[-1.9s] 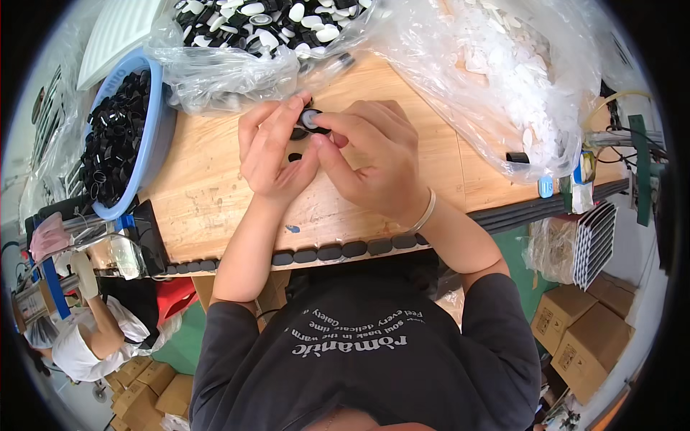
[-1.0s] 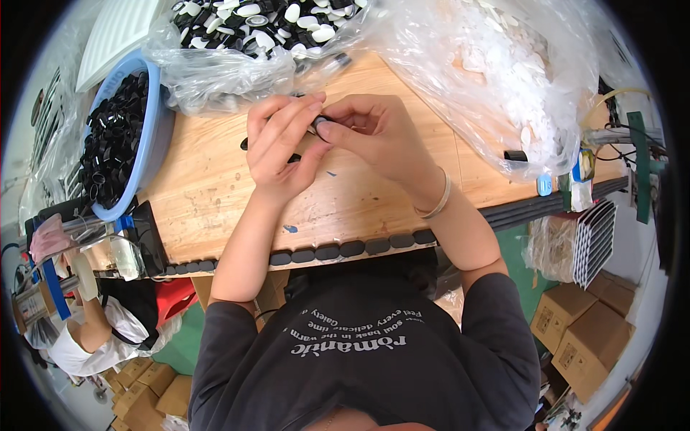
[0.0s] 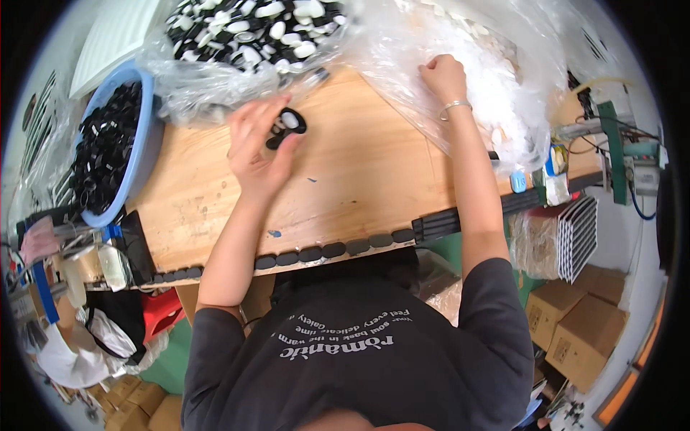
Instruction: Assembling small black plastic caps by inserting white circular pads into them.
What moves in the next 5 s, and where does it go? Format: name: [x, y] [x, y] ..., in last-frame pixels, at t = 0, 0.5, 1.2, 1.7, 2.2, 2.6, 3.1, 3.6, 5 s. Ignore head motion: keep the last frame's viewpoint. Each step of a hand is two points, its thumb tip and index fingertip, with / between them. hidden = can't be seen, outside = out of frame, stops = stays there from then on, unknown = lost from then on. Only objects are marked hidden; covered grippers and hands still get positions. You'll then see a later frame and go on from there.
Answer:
black oval cap with white insert: [291, 121] [312, 127] [317, 138] [316, 119] [322, 113] [321, 122] hidden hidden hidden
black oval plastic cap: hidden hidden hidden hidden hidden hidden [287, 133] hidden [294, 118]
left hand: [297, 130]/[287, 101] [317, 143]/[310, 111] [320, 149]/[317, 118] [315, 136]/[315, 103] [290, 119]/[293, 120] [291, 127]/[294, 137] [258, 101]/[248, 88] [307, 147]/[303, 139] [294, 128]/[291, 104]
right hand: [421, 68]/[426, 70] [328, 110]/[326, 101] [316, 133]/[312, 130] [309, 121]/[301, 115] [320, 114]/[308, 109] [317, 130]/[311, 127] outside [470, 57]/[481, 52] [358, 87]/[351, 80]

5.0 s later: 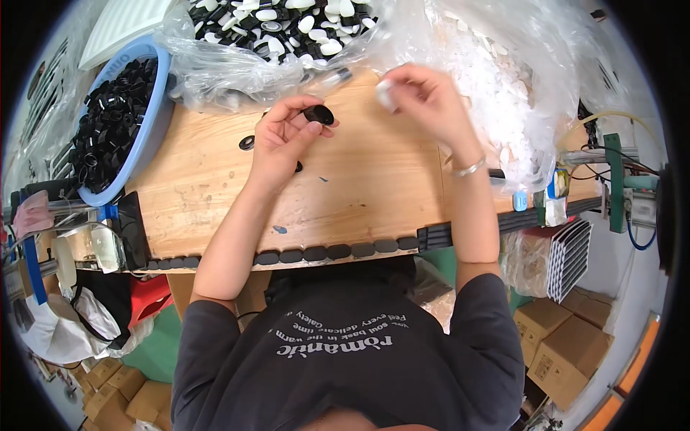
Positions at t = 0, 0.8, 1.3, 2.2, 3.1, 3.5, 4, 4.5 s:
black oval plastic cap: [319, 114] [327, 116] [332, 117] [330, 117] [331, 118] [338, 110] [334, 115] [342, 113]
white fabric sleeve insert: [385, 95] [348, 125] [352, 122] [350, 119] [347, 123] [330, 113] [324, 119] [329, 122]
left hand: [318, 124]/[318, 100] [327, 128]/[314, 110] [319, 125]/[319, 118] [323, 130]/[314, 112] [319, 124]/[318, 120] [310, 113]/[311, 114] [321, 123]/[322, 120] [325, 128]/[326, 123]
right hand: [386, 92]/[379, 84] [334, 126]/[323, 120] [336, 126]/[327, 113] [338, 127]/[332, 114] [332, 133]/[329, 117] [334, 120]/[355, 87] [332, 131]/[354, 90] [336, 129]/[361, 100]

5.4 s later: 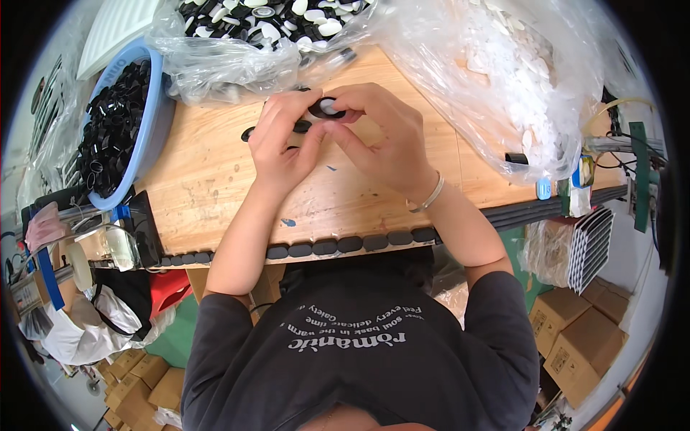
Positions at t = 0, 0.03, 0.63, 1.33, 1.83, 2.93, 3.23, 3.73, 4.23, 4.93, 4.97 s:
right hand: [330, 123]/[338, 104] [330, 123]/[337, 104] [335, 121]/[335, 109] [335, 118]/[334, 104] [334, 121]/[336, 106] [345, 112]/[347, 107] stops

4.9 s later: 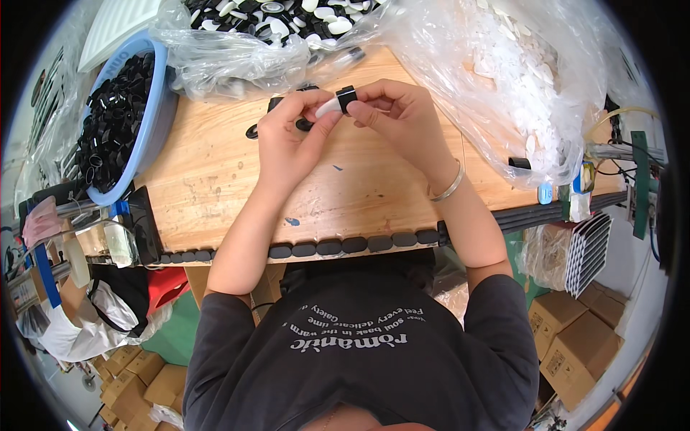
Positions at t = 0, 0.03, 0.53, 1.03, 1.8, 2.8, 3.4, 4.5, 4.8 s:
black oval plastic cap: [346, 98] [346, 99] [344, 98] [340, 105] [342, 105] [337, 114] [337, 119] [297, 103] [321, 109]
white fabric sleeve insert: [328, 108] [327, 109] [325, 110] [319, 116] [318, 117] [320, 120] [314, 126] hidden hidden
left hand: [335, 116]/[331, 101] [335, 115]/[330, 103] [332, 112]/[332, 113] [333, 116]/[333, 118] [332, 113]/[333, 122] [329, 120]/[333, 110] [324, 124]/[330, 117] [313, 116]/[291, 85] [331, 122]/[316, 91]
right hand: [350, 113]/[348, 102] [349, 113]/[347, 102] [348, 107]/[344, 98] [345, 114]/[343, 108] [343, 123]/[345, 107] [347, 126]/[347, 114] [345, 133]/[344, 120] [544, 100]/[548, 96] [531, 124]/[538, 122]

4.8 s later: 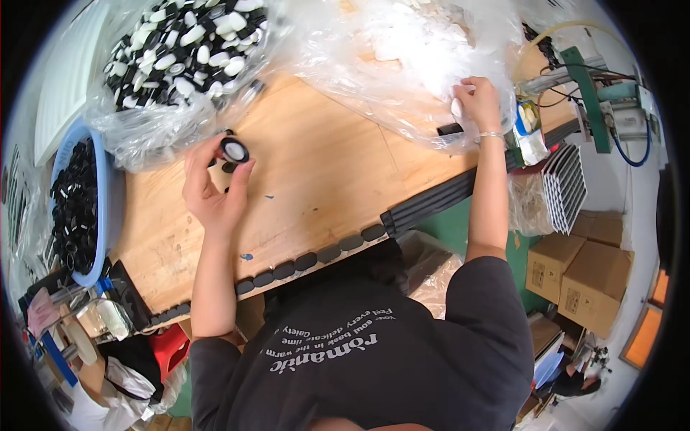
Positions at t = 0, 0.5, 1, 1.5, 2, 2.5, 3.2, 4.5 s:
white oval pad: hidden hidden [247, 146] [240, 155] [240, 159] [234, 155] [236, 157] hidden
right hand: [456, 88]/[464, 83] [466, 63]/[471, 65] [253, 146]/[258, 140] [249, 168]/[247, 158] [250, 163]/[242, 149] [252, 161]/[243, 153] [251, 155]/[242, 143] [239, 157]/[241, 152]

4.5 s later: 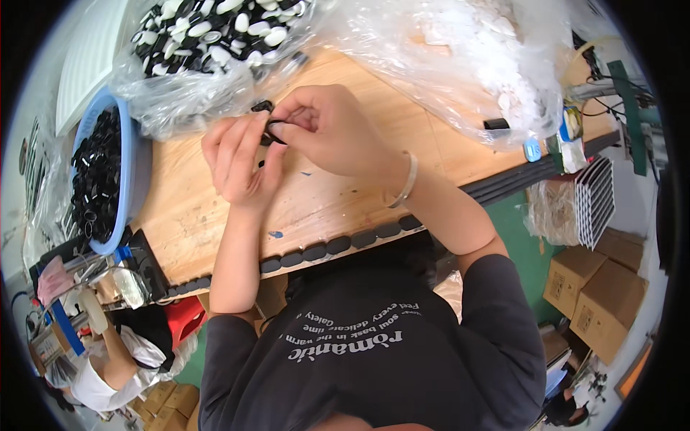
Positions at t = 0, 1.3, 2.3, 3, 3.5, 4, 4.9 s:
black oval plastic cap: [277, 130] [284, 118] [287, 115] [306, 59] hidden hidden hidden
black oval plastic cap: hidden hidden hidden hidden [240, 127] [248, 121] [268, 107]
white fabric sleeve insert: hidden [274, 129] [275, 128] [285, 72] hidden hidden hidden
left hand: [283, 135]/[265, 115] [291, 130]/[273, 105] [296, 132]/[280, 101] [264, 119]/[259, 112] [279, 150]/[280, 134] [273, 138]/[272, 121] [268, 118]/[260, 100]
right hand: [276, 129]/[279, 124] [299, 114]/[305, 114] [293, 117]/[285, 105] [299, 60]/[294, 54] [467, 10]/[465, 5] [488, 35]/[489, 26] [283, 112]/[282, 99]

